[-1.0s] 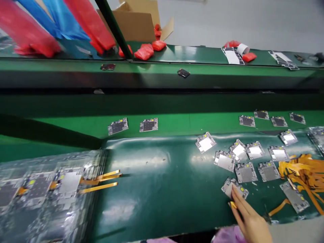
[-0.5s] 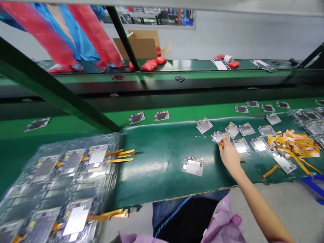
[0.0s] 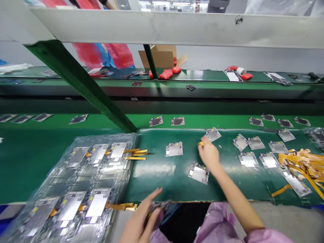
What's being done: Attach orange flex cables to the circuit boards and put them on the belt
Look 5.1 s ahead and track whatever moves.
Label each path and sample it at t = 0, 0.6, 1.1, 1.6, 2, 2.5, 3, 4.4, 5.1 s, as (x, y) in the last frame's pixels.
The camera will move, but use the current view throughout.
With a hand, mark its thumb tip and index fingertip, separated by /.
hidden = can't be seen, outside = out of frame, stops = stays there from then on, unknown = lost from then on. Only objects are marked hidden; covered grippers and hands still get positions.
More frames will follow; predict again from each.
circuit board with silver shield: (174, 149) (174, 149) (174, 149) (174, 149) (174, 149) (174, 149) (174, 149) (133, 141) (133, 140)
circuit board with silver shield: (213, 134) (203, 130) (195, 148) stops
circuit board with silver shield: (248, 160) (248, 160) (248, 160) (248, 160) (248, 160) (248, 160) (248, 160) (171, 156) (138, 163)
circuit board with silver shield: (269, 160) (269, 160) (269, 160) (269, 160) (269, 160) (269, 160) (269, 160) (181, 139) (168, 154)
circuit board with silver shield: (158, 211) (178, 178) (157, 185) outside outside (8, 232) (122, 188) (132, 163) (135, 180)
orange flex cable: (201, 144) (206, 131) (213, 148) (150, 155) (130, 166) (136, 153) (268, 187) hidden hidden
left hand: (161, 211)/(164, 193) (179, 180)/(182, 165) (155, 189)/(159, 176) outside outside outside (123, 176)/(133, 161) (137, 158)/(139, 155) (137, 175)/(140, 164)
right hand: (198, 147)/(200, 141) (203, 132)/(205, 126) (201, 141)/(202, 140) (137, 143)/(140, 145) (114, 152)/(118, 151) (118, 142)/(125, 139) (267, 165)/(264, 165) (174, 151)/(174, 142) (161, 163)/(162, 154)

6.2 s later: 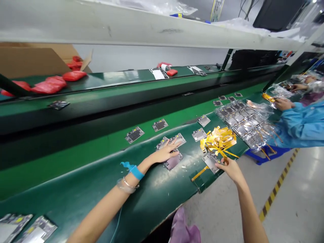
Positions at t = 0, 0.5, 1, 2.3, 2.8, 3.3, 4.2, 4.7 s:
circuit board with silver shield: (164, 144) (129, 170) (68, 201) (51, 203) stops
circuit board with silver shield: (178, 140) (147, 163) (93, 183) (75, 181) stops
circuit board with silver shield: (199, 134) (199, 134) (199, 134) (199, 134) (199, 134) (199, 134) (199, 134) (196, 142)
circuit board with orange cable: (212, 163) (210, 161) (135, 185) (99, 194) stops
circuit board with silver shield: (160, 125) (160, 125) (160, 125) hidden (120, 179) (74, 237) (57, 240) (57, 240)
circuit board with silver shield: (135, 135) (135, 135) (135, 135) (135, 135) (135, 135) (135, 135) (137, 161) (120, 166)
circuit board with silver shield: (173, 161) (135, 193) (73, 225) outside outside outside outside (93, 234)
orange flex cable: (225, 161) (195, 167) (152, 175) hidden hidden hidden (141, 146) hidden
left hand: (181, 153)/(185, 142) (144, 184)/(152, 178) (84, 211)/(99, 187) outside outside outside outside/(73, 238) (85, 233)/(101, 220)
right hand: (216, 164)/(222, 164) (213, 157)/(214, 154) (131, 176)/(139, 174) unknown

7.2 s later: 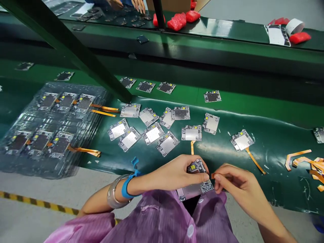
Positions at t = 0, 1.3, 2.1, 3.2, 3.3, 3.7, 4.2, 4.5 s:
circuit board with silver shield: (195, 181) (186, 159) (230, 146) (253, 89) stops
circuit board with silver shield: (166, 87) (166, 87) (166, 87) (204, 95) (206, 94) (214, 89) (231, 170) (216, 164)
orange flex cable: (214, 176) (201, 160) (236, 167) (251, 103) stops
left hand: (210, 179)/(208, 177) (201, 163)/(196, 166) (228, 134)/(224, 135) (204, 101)/(203, 94) (206, 100)/(205, 93) (214, 96)/(211, 90) (229, 172)/(219, 169) (217, 169)/(210, 169)
right hand: (215, 175)/(215, 185) (207, 164)/(206, 163) (238, 141)/(239, 152) (285, 157)/(278, 161) (305, 166)/(300, 169) (314, 171)/(321, 178) (240, 170)/(237, 172) (224, 167)/(223, 170)

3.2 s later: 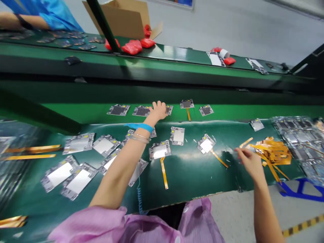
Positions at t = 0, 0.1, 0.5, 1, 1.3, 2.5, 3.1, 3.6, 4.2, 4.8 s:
circuit board with silver shield: (166, 110) (168, 109) (172, 105) (188, 178) (176, 177) (153, 188) (154, 186) (165, 160) (186, 119) (185, 105)
circuit board with silver shield: (118, 109) (118, 109) (118, 109) (118, 109) (118, 109) (118, 109) (118, 109) (118, 109) (170, 109) (127, 125)
orange flex cable: hidden hidden (261, 158) hidden hidden (174, 186) (175, 183) (178, 159) (189, 132) (197, 113)
left hand: (169, 115)/(167, 108) (171, 114)/(169, 107) (175, 110)/(172, 105) (193, 179)/(184, 179) (183, 180)/(177, 182) (169, 190)/(169, 189) (171, 187)/(167, 189) (172, 161)/(171, 162) (177, 110)/(175, 100) (133, 123)/(124, 127)
right hand: (237, 149)/(235, 152) (250, 151)/(250, 154) (256, 152)/(262, 156) (201, 173)/(200, 176) (188, 175)/(189, 178) (175, 186)/(179, 193) (174, 186)/(172, 185) (181, 161)/(177, 160) (195, 118)/(198, 119) (197, 106)/(200, 104)

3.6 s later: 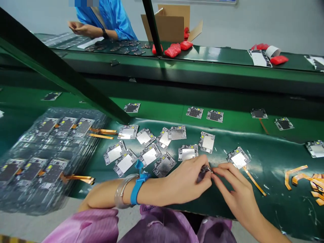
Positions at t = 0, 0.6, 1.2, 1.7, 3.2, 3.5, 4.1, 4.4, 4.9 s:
circuit board with silver shield: (204, 173) (227, 130) (226, 115) stops
circuit board with silver shield: (194, 112) (204, 114) (166, 125) hidden (217, 185) (205, 189) (191, 189) stops
pile of orange flex cables: (314, 186) (314, 186) (314, 186) outside (283, 172) stops
orange flex cable: (213, 172) (227, 147) (239, 127) stops
orange flex cable: (254, 181) (254, 181) (254, 181) (254, 181) hidden (226, 190) (216, 193) (213, 194) (213, 190)
left hand: (207, 173)/(206, 174) (210, 116)/(209, 105) (172, 125)/(164, 127) unknown
right hand: (215, 176)/(211, 173) (234, 130)/(236, 130) (234, 114)/(237, 112) outside (237, 180)/(239, 179) (217, 188)/(217, 191) (215, 205)/(213, 194) (212, 196)/(208, 193) (208, 191)/(209, 197)

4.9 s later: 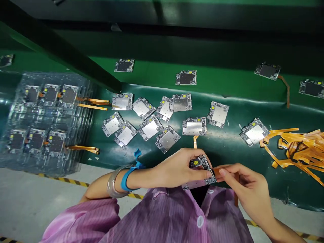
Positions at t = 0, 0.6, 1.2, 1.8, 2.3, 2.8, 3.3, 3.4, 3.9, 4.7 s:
circuit board with silver shield: (199, 172) (198, 173) (198, 168) (225, 126) (314, 101) outside outside stops
circuit board with silver shield: (186, 78) (186, 78) (186, 78) (186, 78) (186, 78) (229, 82) (238, 92) (236, 104) (218, 143) (197, 151)
pile of orange flex cables: (304, 150) (304, 150) (304, 150) (304, 150) (304, 150) (304, 150) (304, 150) (304, 150) (277, 151) (249, 152)
orange flex cable: (227, 173) (224, 174) (223, 172) hidden hidden (309, 87) outside stops
left hand: (213, 175)/(210, 173) (211, 175)/(208, 174) (209, 172)/(208, 169) (223, 124)/(218, 117) (259, 109)/(251, 105) (234, 85)/(232, 72) (249, 92)/(240, 89) (250, 104)/(239, 102) (236, 145)/(221, 141) (204, 153)/(195, 150)
right hand: (219, 171)/(219, 177) (214, 175)/(213, 178) (214, 172)/(212, 171) (232, 131)/(230, 136) (271, 108)/(272, 93) (311, 60)/(304, 62) (261, 141)/(264, 140) (259, 141)/(261, 139) (287, 144)/(307, 139) (255, 174)/(250, 167)

